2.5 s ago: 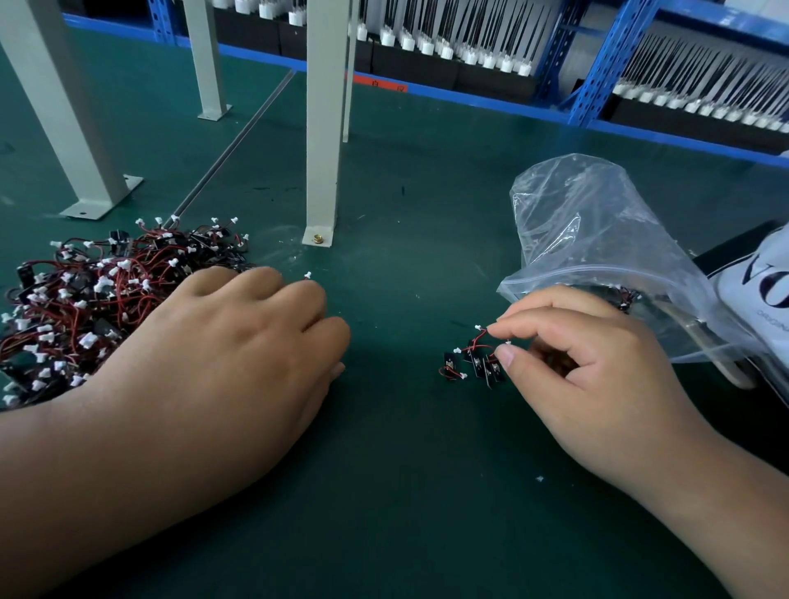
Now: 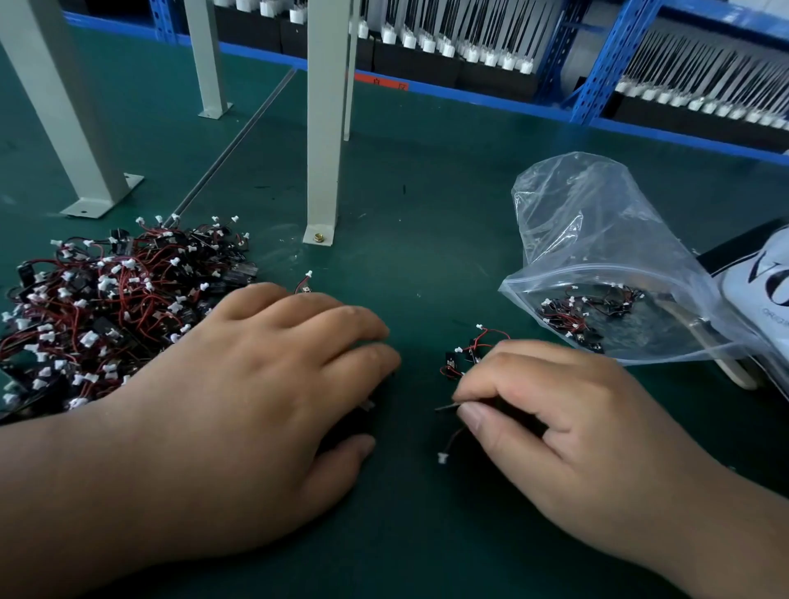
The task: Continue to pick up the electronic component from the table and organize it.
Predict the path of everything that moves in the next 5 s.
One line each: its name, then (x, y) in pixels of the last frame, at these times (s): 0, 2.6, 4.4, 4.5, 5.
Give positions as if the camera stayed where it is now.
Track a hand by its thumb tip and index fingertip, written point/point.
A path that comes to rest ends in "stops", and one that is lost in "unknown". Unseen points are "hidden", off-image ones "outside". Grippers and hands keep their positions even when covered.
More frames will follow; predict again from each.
handful of wired electronic components: (365, 405) hidden (397, 436) (396, 437) (393, 427)
small black circuit board with red wire: hidden hidden (421, 424) (424, 420) (458, 373)
right hand: (467, 407)/(465, 421) (436, 477)/(444, 464) (444, 416)/(448, 428) (454, 413)/(458, 429) (493, 380)/(503, 405)

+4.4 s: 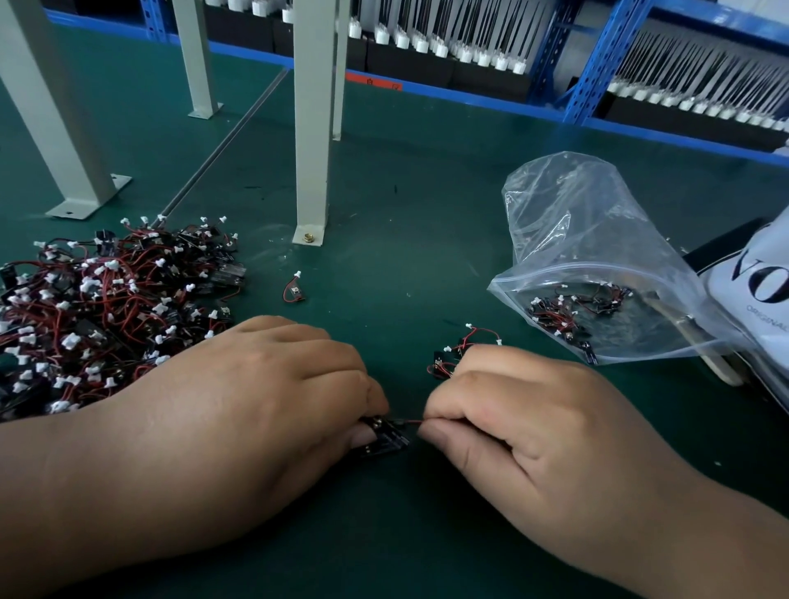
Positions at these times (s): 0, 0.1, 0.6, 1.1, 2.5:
small black circuit board with red wire: (407, 424) (410, 420) (443, 373) hidden hidden
left hand: (356, 422)/(337, 428) (328, 425)/(320, 420) (327, 425)/(323, 429) (340, 410)/(322, 435) (351, 419)/(334, 428)
right hand: (429, 415)/(434, 427) (439, 412)/(444, 428) (478, 379)/(488, 403) (497, 365)/(498, 367) (423, 424)/(435, 436)

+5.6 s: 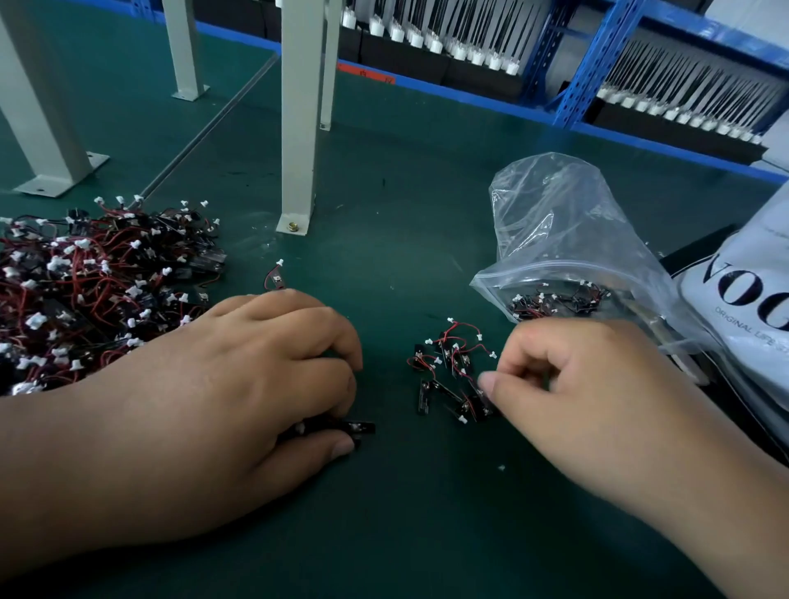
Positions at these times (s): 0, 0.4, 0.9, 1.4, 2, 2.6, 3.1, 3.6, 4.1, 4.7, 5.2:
handful of wired electronic components: (330, 426) (318, 422) (319, 421) (313, 407) (311, 403) stops
left hand: (351, 433)/(341, 409) (291, 438)/(293, 428) (298, 431)/(294, 420) (296, 418)/(293, 406) (298, 413)/(294, 407) (294, 422)/(292, 411) (331, 416)/(309, 410) (313, 412)/(299, 408) (292, 415)/(288, 405) (295, 414)/(291, 405) (332, 415)/(309, 410)
right hand: (478, 387)/(495, 378) (482, 386)/(460, 361) (468, 395)/(453, 371) (512, 391)/(470, 326) (463, 450)/(451, 299) (435, 457)/(443, 284) (432, 461)/(449, 276) (441, 459)/(445, 270) (432, 480)/(442, 272) (432, 472)/(453, 272) (465, 443)/(456, 322)

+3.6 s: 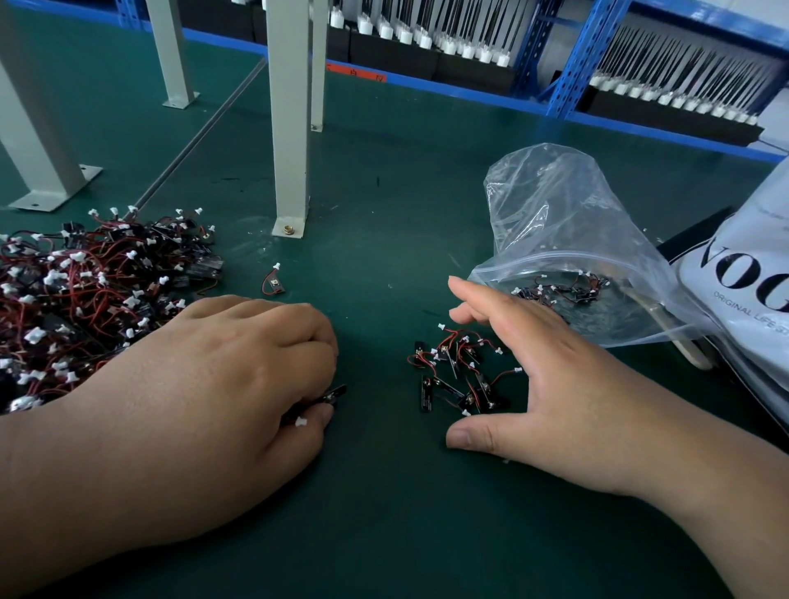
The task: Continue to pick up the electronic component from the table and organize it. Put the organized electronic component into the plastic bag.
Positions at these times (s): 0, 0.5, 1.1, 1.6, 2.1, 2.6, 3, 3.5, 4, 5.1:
small cluster of wired electronic components: (459, 371) (459, 371) (459, 371) (459, 371) (458, 373) (431, 346) (472, 340) (573, 267) (550, 275) hidden
left hand: (315, 414)/(301, 411) (295, 418)/(290, 409) (298, 417)/(293, 408) (333, 417)/(310, 413) (332, 412)/(309, 408) (333, 415)/(317, 407) (329, 418)/(313, 407) (325, 420)/(313, 407) (296, 429)/(297, 410) (308, 421)/(309, 403)
right hand: (445, 456)/(441, 267) (435, 477)/(438, 269) (435, 470)/(450, 269) (469, 439)/(456, 318) (462, 460)/(450, 308) (398, 345)/(439, 343) (462, 337)/(491, 344) (552, 264)/(572, 268) (523, 308)/(561, 317) (480, 289)/(528, 318)

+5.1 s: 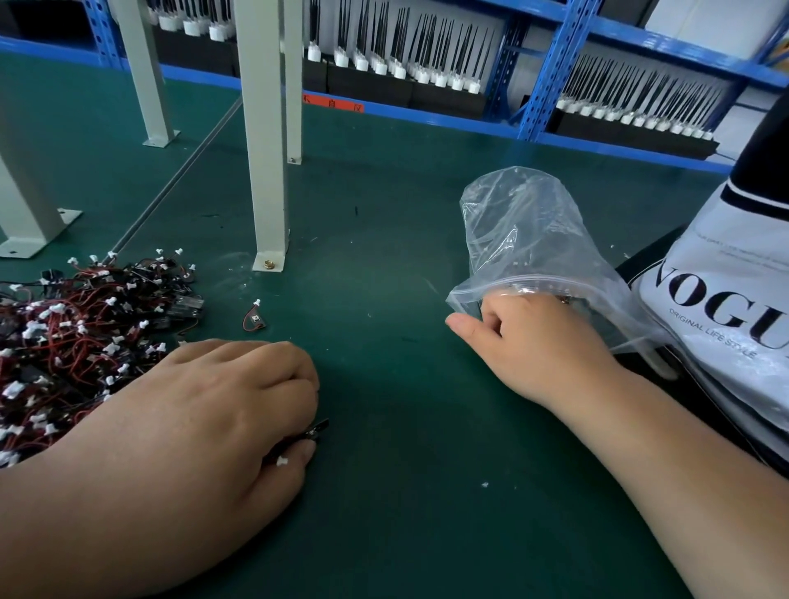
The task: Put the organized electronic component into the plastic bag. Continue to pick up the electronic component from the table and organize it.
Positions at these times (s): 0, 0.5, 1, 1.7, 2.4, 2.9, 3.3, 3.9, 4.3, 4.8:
handful of wired electronic components: (300, 438) (300, 438) (316, 430) (325, 421) (325, 419) hidden hidden hidden hidden hidden
small black circuit board with red wire: hidden hidden hidden hidden (343, 410) (352, 395) (354, 390) (385, 349) (404, 332) (384, 347)
left hand: (291, 456)/(291, 438) (286, 460)/(288, 437) (300, 451)/(304, 427) (317, 424)/(318, 429) (318, 425)/(313, 438) (318, 438)/(311, 438) (295, 431)/(291, 443) (290, 447)/(287, 448) (292, 447)/(291, 438) (316, 440)/(309, 440)
right hand: (455, 314)/(504, 340) (454, 321)/(482, 276) (454, 325)/(480, 302) (318, 443)/(331, 391) (349, 408)/(368, 419) (366, 388)/(383, 407) (366, 389)/(396, 402) (391, 355)/(395, 356) (416, 336)/(422, 331) (386, 361)/(367, 326)

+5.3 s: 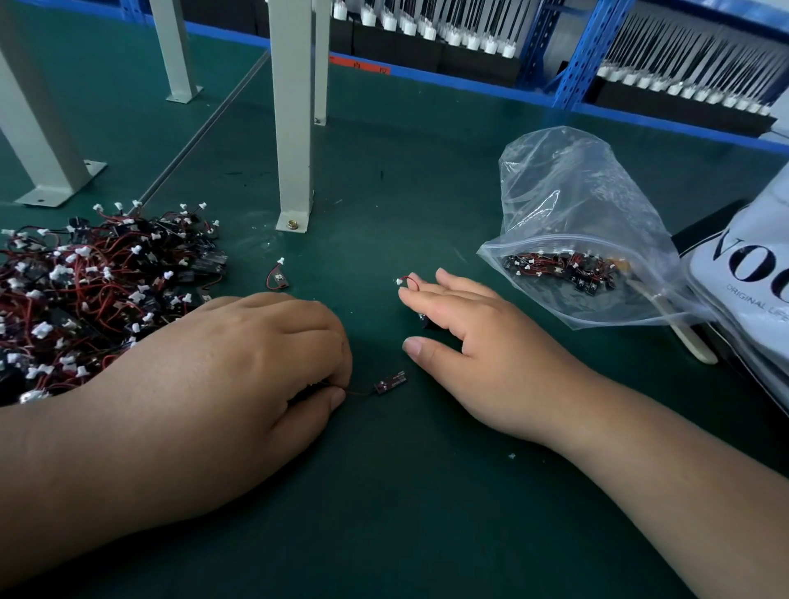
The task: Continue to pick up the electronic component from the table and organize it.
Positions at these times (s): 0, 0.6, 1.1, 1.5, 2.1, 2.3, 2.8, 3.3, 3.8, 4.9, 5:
small black circuit board with red wire: (388, 384) (388, 384) (390, 354) (438, 285) (444, 306) (446, 315) (444, 317) (443, 318) (452, 313) (438, 306) (438, 306)
left hand: (312, 401)/(316, 407) (321, 379)/(314, 395) (345, 385)/(331, 385) (309, 402)/(315, 405) (319, 387)/(316, 396) (317, 393)/(326, 397) (322, 405)/(342, 385) (345, 396)/(345, 382) stops
right hand: (406, 336)/(392, 281) (412, 326)/(405, 287) (393, 356)/(403, 363) (453, 298)/(431, 290) (456, 319)/(431, 321) (442, 329)/(424, 330) (447, 332)/(425, 330) (454, 329)/(431, 318) (449, 318)/(420, 313) (442, 316)/(429, 312) (443, 315)/(432, 316)

